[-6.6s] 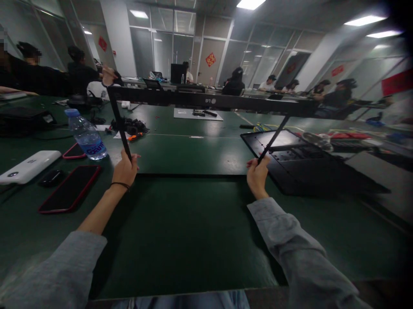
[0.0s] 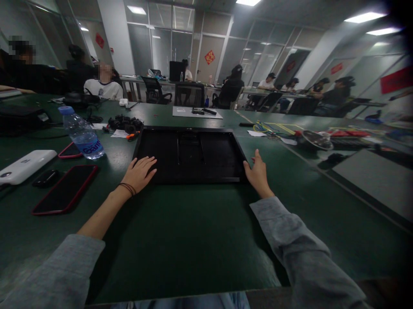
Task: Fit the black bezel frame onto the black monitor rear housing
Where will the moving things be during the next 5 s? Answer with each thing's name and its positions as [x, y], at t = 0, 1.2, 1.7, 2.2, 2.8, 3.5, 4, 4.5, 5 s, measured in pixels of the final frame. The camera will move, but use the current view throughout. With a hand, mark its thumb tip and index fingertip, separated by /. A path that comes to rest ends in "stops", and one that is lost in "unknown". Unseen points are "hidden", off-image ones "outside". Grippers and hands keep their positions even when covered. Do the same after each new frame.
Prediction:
black monitor bezel frame: [188, 154] [259, 149] hidden hidden [196, 141] [188, 163] [195, 137] [197, 144] [187, 159]
black monitor rear housing: [188, 155] [259, 149] [278, 153] [300, 158] stops
left hand: [154, 170]/[157, 161] [140, 163]/[134, 154] [141, 164]/[136, 156] [141, 164]/[136, 155] [131, 154]/[122, 144] [136, 167]/[135, 163] [129, 153]/[121, 143] [132, 157]/[123, 144] [134, 165]/[135, 159]
right hand: [245, 161]/[254, 150] [286, 172]/[303, 166] unknown

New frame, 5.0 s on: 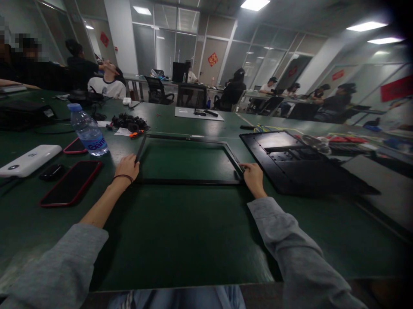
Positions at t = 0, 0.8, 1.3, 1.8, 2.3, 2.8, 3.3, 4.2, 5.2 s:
black monitor bezel frame: [189, 159] [190, 156] [200, 133] [203, 119] [194, 141] [186, 147] [186, 154] [191, 153] [189, 155]
black monitor rear housing: [297, 160] [297, 159] [296, 158] [237, 145] [187, 155] [187, 155] [186, 156] [192, 154] [189, 156]
left hand: [137, 162]/[138, 157] [156, 174]/[149, 170] [154, 162]/[147, 161] [150, 159]/[142, 157] [156, 164]/[147, 161] [148, 177]/[139, 175] [133, 162]/[129, 162] [141, 161]/[138, 157] [148, 158]/[140, 145]

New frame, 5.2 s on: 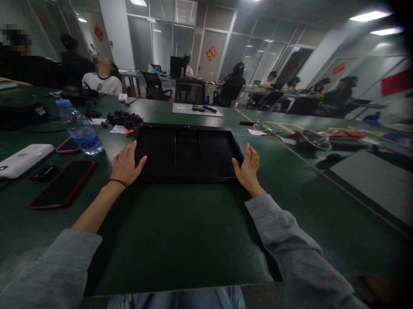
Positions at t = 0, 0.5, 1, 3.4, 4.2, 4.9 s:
black monitor bezel frame: [187, 153] [188, 152] [185, 154] [243, 121] [188, 150] [187, 155]
black monitor rear housing: [187, 154] [188, 153] [185, 155] [306, 160] stops
left hand: [144, 157]/[135, 143] [147, 161]/[144, 150] [132, 155]/[125, 150] unknown
right hand: [235, 159]/[247, 144] [241, 160]/[250, 147] [235, 161]/[237, 152] [266, 156]/[288, 140] [243, 162]/[245, 154] [242, 164]/[242, 159]

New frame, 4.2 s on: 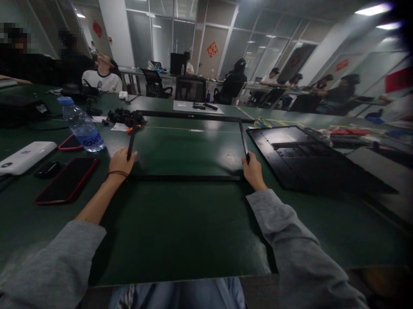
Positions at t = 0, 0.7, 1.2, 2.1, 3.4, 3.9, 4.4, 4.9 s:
black monitor bezel frame: [189, 147] [188, 153] [200, 131] [189, 151] [195, 147] [204, 129] [200, 132] [193, 143]
black monitor rear housing: [306, 156] [306, 156] [306, 156] [300, 158] hidden [269, 144] [197, 145] [193, 147]
left hand: [136, 152]/[133, 149] [134, 154]/[133, 149] [137, 152]/[130, 140] [138, 158]/[138, 160] [155, 166]/[150, 163] [153, 159]/[146, 156] [154, 159]/[147, 156] [154, 162]/[150, 157]
right hand: [244, 159]/[246, 152] [243, 161]/[242, 156] [247, 155]/[248, 152] [242, 163]/[241, 160] unknown

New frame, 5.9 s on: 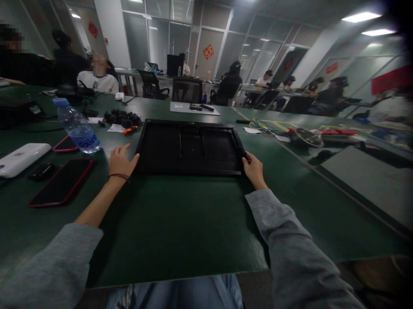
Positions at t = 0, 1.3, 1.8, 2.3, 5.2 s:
black monitor bezel frame: [191, 147] [188, 148] [188, 148] [189, 148] [293, 125]
black monitor rear housing: [191, 148] [188, 149] [188, 149] [189, 149] [288, 153]
left hand: [139, 154]/[133, 147] [153, 163]/[153, 152] [137, 156]/[134, 149] [138, 157]/[138, 152] [133, 154]/[126, 148]
right hand: [243, 158]/[243, 152] [219, 159]/[226, 147] [242, 158]/[245, 152] [242, 160]/[243, 153] [286, 156]/[316, 145]

